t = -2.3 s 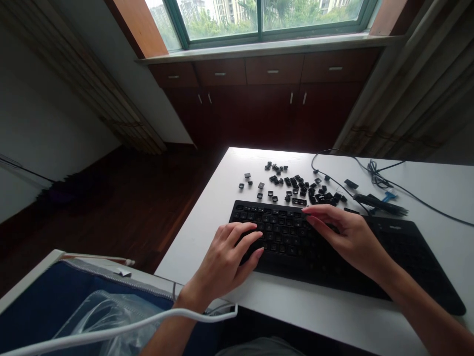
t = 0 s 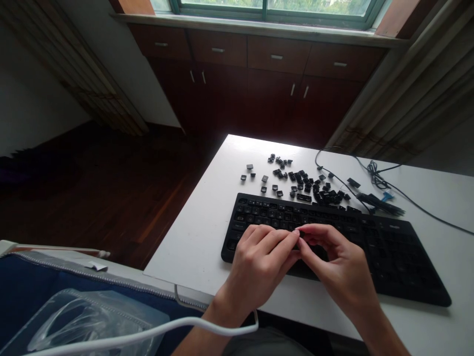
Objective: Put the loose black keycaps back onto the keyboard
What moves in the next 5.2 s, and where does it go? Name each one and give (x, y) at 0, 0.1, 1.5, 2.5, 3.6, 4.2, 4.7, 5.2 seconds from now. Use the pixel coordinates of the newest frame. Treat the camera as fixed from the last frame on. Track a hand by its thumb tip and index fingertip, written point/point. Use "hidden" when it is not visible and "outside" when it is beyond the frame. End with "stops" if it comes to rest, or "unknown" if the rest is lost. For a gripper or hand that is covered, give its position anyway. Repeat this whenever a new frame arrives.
left hand: (292, 251)/(299, 234) (284, 248)/(289, 233) (260, 246)/(268, 235) (263, 247)/(267, 229) (265, 246)/(268, 228) (265, 250)/(267, 232) stops
right hand: (300, 241)/(302, 229) (303, 237)/(303, 226) (290, 190)/(286, 190) (305, 184)/(307, 184) (292, 259)/(292, 236) (295, 265)/(294, 251) (312, 193)/(308, 187) (300, 187)/(298, 186)

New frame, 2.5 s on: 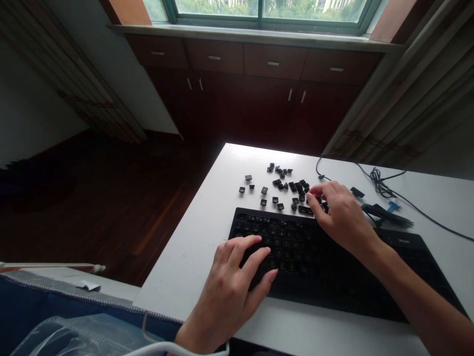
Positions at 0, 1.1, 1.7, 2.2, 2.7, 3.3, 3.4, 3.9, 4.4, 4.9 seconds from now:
right hand: (309, 198)/(311, 198) (298, 284)/(296, 258) (302, 292)/(299, 275) (316, 207)/(311, 200) (302, 199)/(301, 198) (302, 258)/(299, 240) (299, 261)/(293, 242) (302, 267)/(288, 263) (301, 267)/(290, 264) (301, 267)/(293, 268)

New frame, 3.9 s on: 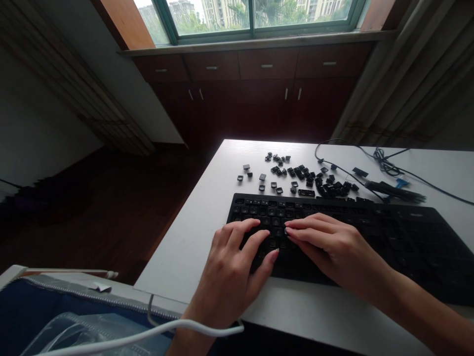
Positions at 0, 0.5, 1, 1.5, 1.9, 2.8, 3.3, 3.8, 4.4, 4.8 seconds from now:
left hand: (267, 253)/(269, 233) (269, 253)/(270, 234) (269, 253)/(268, 229) (234, 236)/(231, 208) (241, 241)/(244, 213) (260, 250)/(266, 229) (263, 248)/(265, 226) stops
right hand: (300, 241)/(286, 239) (300, 242)/(288, 240) (299, 242)/(291, 243) (274, 190)/(276, 192) (275, 196)/(275, 197) (299, 256)/(292, 232) (306, 258)/(305, 237) (308, 260)/(307, 240) (304, 262)/(303, 233) (312, 274)/(307, 247)

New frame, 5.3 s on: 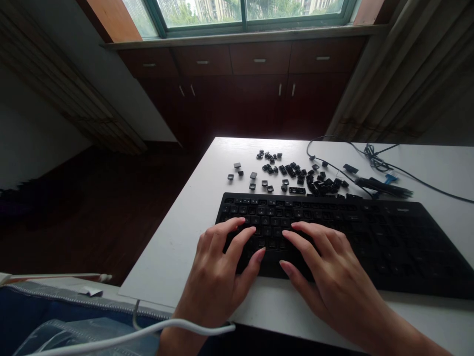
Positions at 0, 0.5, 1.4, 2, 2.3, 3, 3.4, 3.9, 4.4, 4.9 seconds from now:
black cleaning brush: (384, 188) (384, 188) (384, 188) (384, 188) (384, 188) (384, 188) (385, 187) (387, 187) (387, 189) (379, 199)
right hand: (289, 264)/(285, 235) (291, 264)/(287, 240) (303, 259)/(313, 223) (298, 267)/(318, 220) (298, 267)/(318, 221) (300, 263)/(311, 226) (353, 212)/(355, 194) (361, 185)/(359, 181) (364, 184)/(362, 175) (351, 199)/(351, 181)

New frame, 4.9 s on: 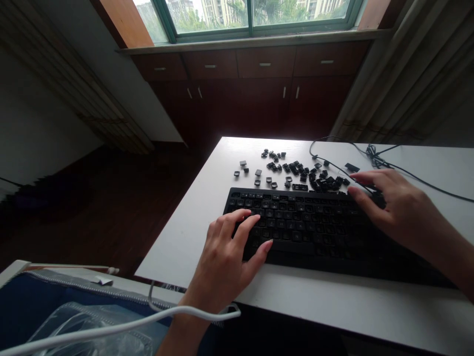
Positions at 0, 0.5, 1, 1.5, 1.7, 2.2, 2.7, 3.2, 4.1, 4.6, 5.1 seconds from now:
black cleaning brush: (378, 195) (383, 187) stops
left hand: (263, 243)/(260, 218) (260, 237)/(261, 211) (268, 175)/(270, 166) (275, 190)/(276, 178) (260, 209)/(264, 191) (266, 245)/(267, 218) (269, 245)/(271, 220) (266, 243)/(265, 216) stops
right hand: (351, 194)/(351, 178) (300, 234)/(294, 212) (325, 205)/(322, 193) (317, 217)/(315, 199) (312, 227)/(309, 206) (299, 235)/(299, 211) (301, 235)/(300, 213) (300, 241)/(300, 214) (295, 249)/(292, 223) (324, 221)/(342, 188) (308, 238)/(318, 202)

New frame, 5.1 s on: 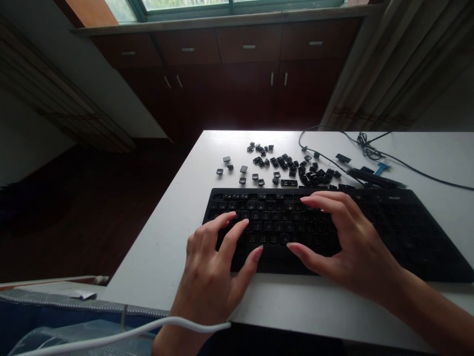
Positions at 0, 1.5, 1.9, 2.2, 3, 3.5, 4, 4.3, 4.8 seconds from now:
right hand: (296, 243)/(307, 203) (292, 258)/(298, 230) (288, 261)/(292, 232) (282, 262)/(288, 231) (275, 262)/(280, 231) (294, 261)/(296, 230) (289, 260)/(291, 229) (287, 258)/(288, 232) (290, 262)/(293, 236)

